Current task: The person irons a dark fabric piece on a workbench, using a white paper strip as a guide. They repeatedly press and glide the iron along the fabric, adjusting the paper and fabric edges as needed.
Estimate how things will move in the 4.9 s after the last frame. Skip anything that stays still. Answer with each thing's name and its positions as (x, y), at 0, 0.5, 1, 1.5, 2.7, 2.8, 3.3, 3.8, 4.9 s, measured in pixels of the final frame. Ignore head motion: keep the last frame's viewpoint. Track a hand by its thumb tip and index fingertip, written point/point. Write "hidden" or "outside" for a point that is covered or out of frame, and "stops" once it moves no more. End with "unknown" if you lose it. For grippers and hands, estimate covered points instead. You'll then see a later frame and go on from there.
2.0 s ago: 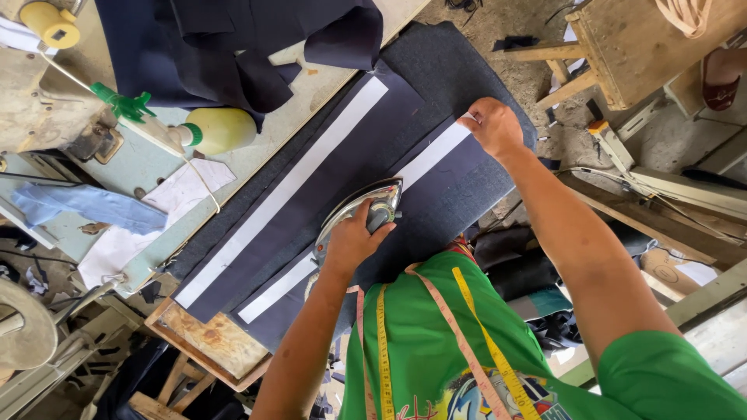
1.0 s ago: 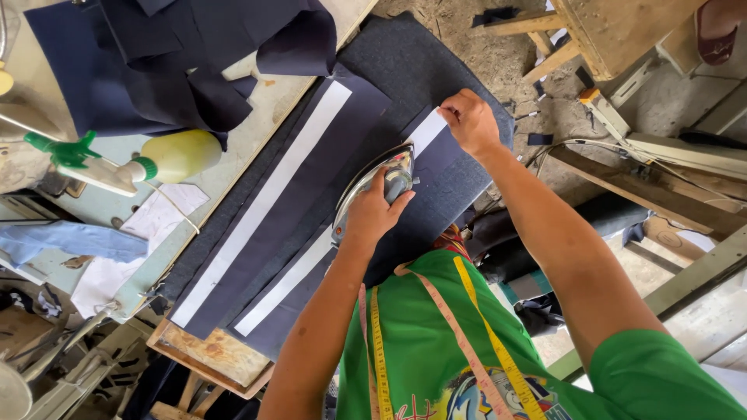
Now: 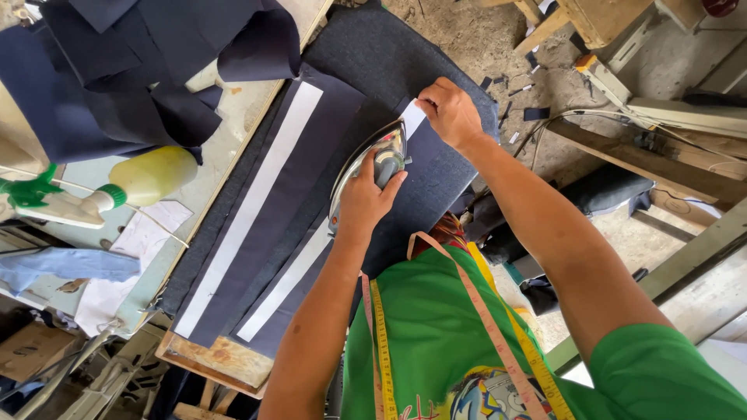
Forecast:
silver clothes iron: (369, 173) (382, 148) (352, 205) (353, 209) (419, 131) (418, 129) (418, 129) (410, 140) (410, 130)
left hand: (407, 174)/(376, 150) (419, 139)/(387, 123) (381, 185)/(351, 168) (381, 189)/(352, 171) (423, 98)/(388, 108) (423, 95)/(387, 106) (435, 101)/(391, 101) (435, 117)/(397, 108) (431, 108)/(394, 103)
right hand: (419, 101)/(421, 101) (431, 160)/(432, 155) (452, 166)/(461, 166) (492, 219)/(501, 213) (455, 103)/(464, 66) stops

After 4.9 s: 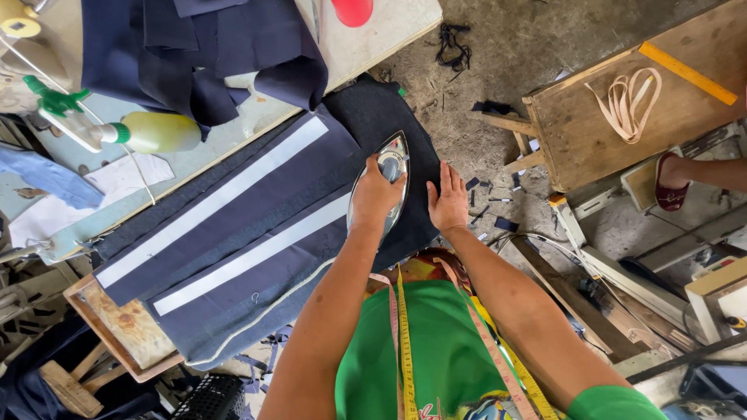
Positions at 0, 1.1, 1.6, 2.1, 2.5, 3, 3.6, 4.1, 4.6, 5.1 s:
silver clothes iron: (382, 184) (337, 225) (377, 194) (320, 229) (268, 272) (247, 272) (307, 230) (317, 225) (341, 211) (265, 257)
left hand: (403, 174)/(378, 159) (358, 222)/(338, 202) (405, 190)/(383, 171) (341, 226)/(321, 207) (284, 270)/(270, 250) (269, 280)/(261, 256) (336, 236)/(325, 212) (346, 229)/(332, 207) (367, 215)/(352, 194) (277, 262)/(265, 240)
right hand: (428, 182)/(443, 159) (427, 183)/(441, 160) (431, 185)/(446, 162) (381, 200)/(387, 173) (382, 201)/(388, 175) (403, 206)/(410, 193) (399, 209)/(403, 207) (405, 215)/(410, 217) (413, 205)/(411, 193) (395, 186)/(409, 178)

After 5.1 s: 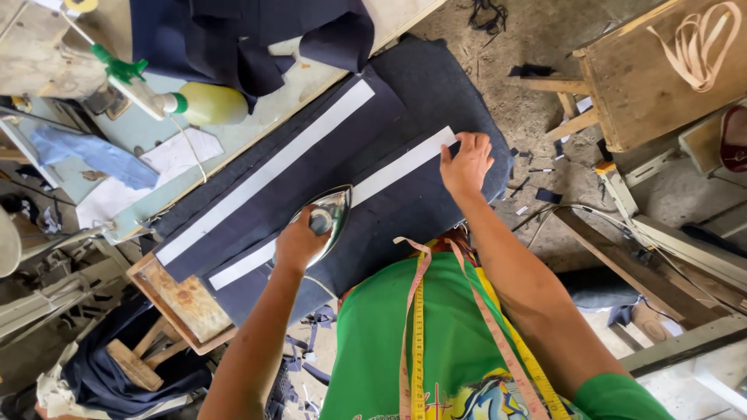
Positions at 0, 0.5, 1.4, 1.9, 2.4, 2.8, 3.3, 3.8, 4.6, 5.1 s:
silver clothes iron: (317, 226) (297, 242) (340, 208) (372, 191) (336, 210) (286, 254) (249, 279) (231, 296) (216, 310) (214, 306)
long navy fabric piece: (343, 219) (345, 219) (339, 224) (340, 223) (345, 219) (348, 216) (350, 215) stops
white paper strip: (335, 207) (337, 208) (332, 213) (333, 213) (338, 209) (343, 206) (344, 205) stops
left hand: (330, 231)/(316, 210) (312, 246)/(301, 225) (364, 211)/(350, 189) (400, 190)/(388, 170) (369, 206)/(350, 189) (308, 249)/(289, 233) (260, 276)/(247, 260) (234, 293)/(217, 282) (214, 304)/(200, 306) (209, 298)/(189, 303)
right hand: (443, 150)/(459, 140) (460, 141)/(468, 134) (447, 151)/(450, 145) (449, 150)/(457, 135) (458, 145)/(465, 130) (459, 141)/(468, 128) (461, 141)/(468, 128) (464, 139)/(470, 128) (469, 129)/(477, 122) (466, 134)/(473, 126)

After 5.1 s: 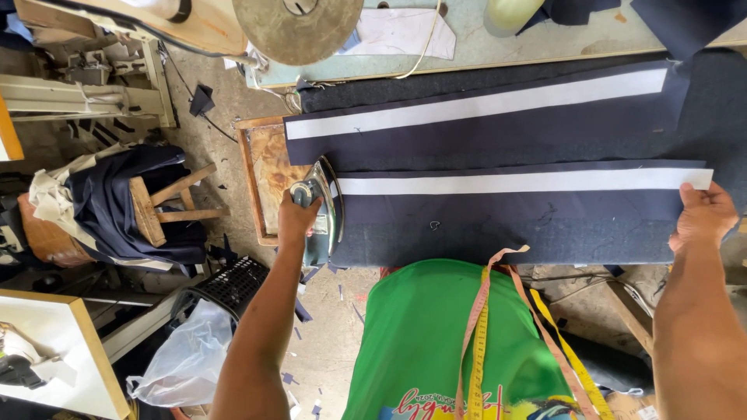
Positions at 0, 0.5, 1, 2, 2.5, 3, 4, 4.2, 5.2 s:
silver clothes iron: (317, 210) (321, 211) (375, 196) (373, 199) (346, 206) (382, 197) (502, 193) (519, 194) (551, 195)
long navy fabric piece: (516, 194) (543, 201) (539, 200) (545, 200) (546, 201) (544, 203) (530, 199) stops
white paper strip: (515, 181) (542, 188) (538, 188) (545, 188) (545, 189) (544, 189) (531, 185) stops
left hand: (322, 200)/(291, 192) (340, 223)/(337, 195) (388, 218)/(397, 186) (386, 216)/(387, 185) (361, 215)/(357, 186) (391, 215)/(395, 184) (524, 216)/(521, 184) (543, 217)/(538, 185) (580, 216)/(572, 186)
right hand: (684, 184)/(696, 180) (723, 193)/(738, 199) (708, 193)/(723, 194) (710, 189)/(721, 192) (710, 190)/(721, 190) (707, 190)/(718, 190) (693, 195)/(702, 197) (688, 193)/(698, 196) (699, 195)/(708, 188)

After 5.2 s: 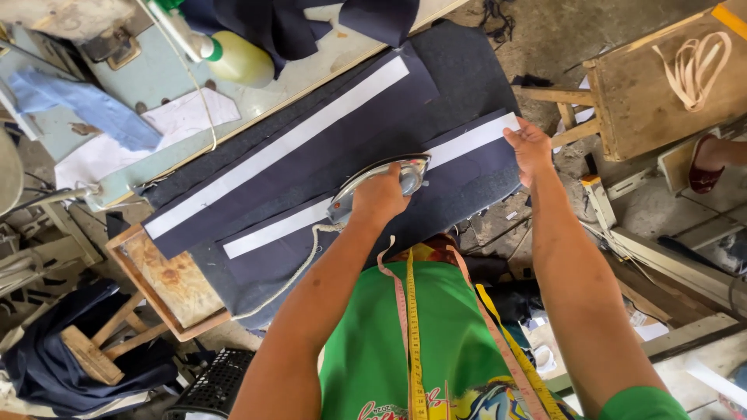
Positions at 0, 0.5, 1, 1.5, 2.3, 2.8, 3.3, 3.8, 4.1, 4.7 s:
silver clothes iron: (379, 187) (336, 206) (355, 194) (358, 193) (380, 182) (422, 161) (459, 141) (487, 125) (489, 123) (494, 122)
left hand: (408, 194)/(394, 172) (362, 213)/(350, 189) (383, 201)/(369, 179) (387, 199)/(373, 177) (409, 189)/(396, 168) (452, 169)/(438, 147) (489, 150)/(475, 127) (520, 133)/(506, 110) (523, 131)/(509, 108) (528, 127)/(513, 106)
right hand: (507, 130)/(515, 120) (506, 128)/(514, 114) (506, 129)/(513, 121) (506, 129)/(512, 121) (506, 130)/(510, 125) (513, 138)/(516, 131) (518, 150)/(518, 146) (517, 164)/(516, 159) stops

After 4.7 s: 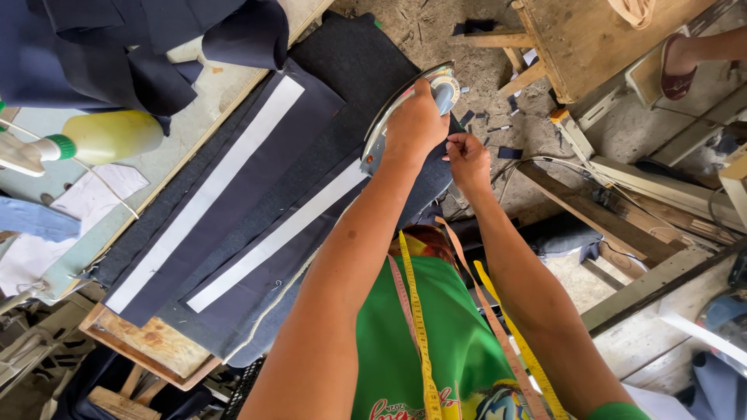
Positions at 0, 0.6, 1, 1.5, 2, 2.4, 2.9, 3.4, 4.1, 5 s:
silver clothes iron: (410, 115) (358, 165) (293, 235) (236, 291) (271, 257) (301, 229) (272, 252) (225, 304) (225, 310) (247, 272)
long navy fabric piece: (331, 211) (331, 211) (327, 209) (340, 204) (340, 204) (339, 201) (342, 202) (350, 196) (385, 172) (366, 184)
white paper strip: (322, 199) (322, 199) (318, 198) (331, 193) (331, 193) (331, 191) (333, 192) (341, 186) (376, 162) (358, 176)
left hand: (445, 112)/(425, 93) (388, 163)/(368, 144) (316, 236)/(296, 213) (252, 290)/(236, 268) (294, 257)/(278, 235) (329, 229)/(310, 205) (293, 249)/(272, 230) (228, 300)/(211, 291) (236, 306)/(218, 290) (271, 277)/(255, 252)
right hand: (451, 143)/(449, 139) (445, 133)/(452, 130) (425, 119)/(439, 110) (443, 115)/(453, 122) (443, 116)/(452, 111) (435, 121)/(445, 120) (434, 121)/(447, 122) (435, 123)/(447, 116) (479, 104)/(496, 83) (331, 212)/(334, 181)

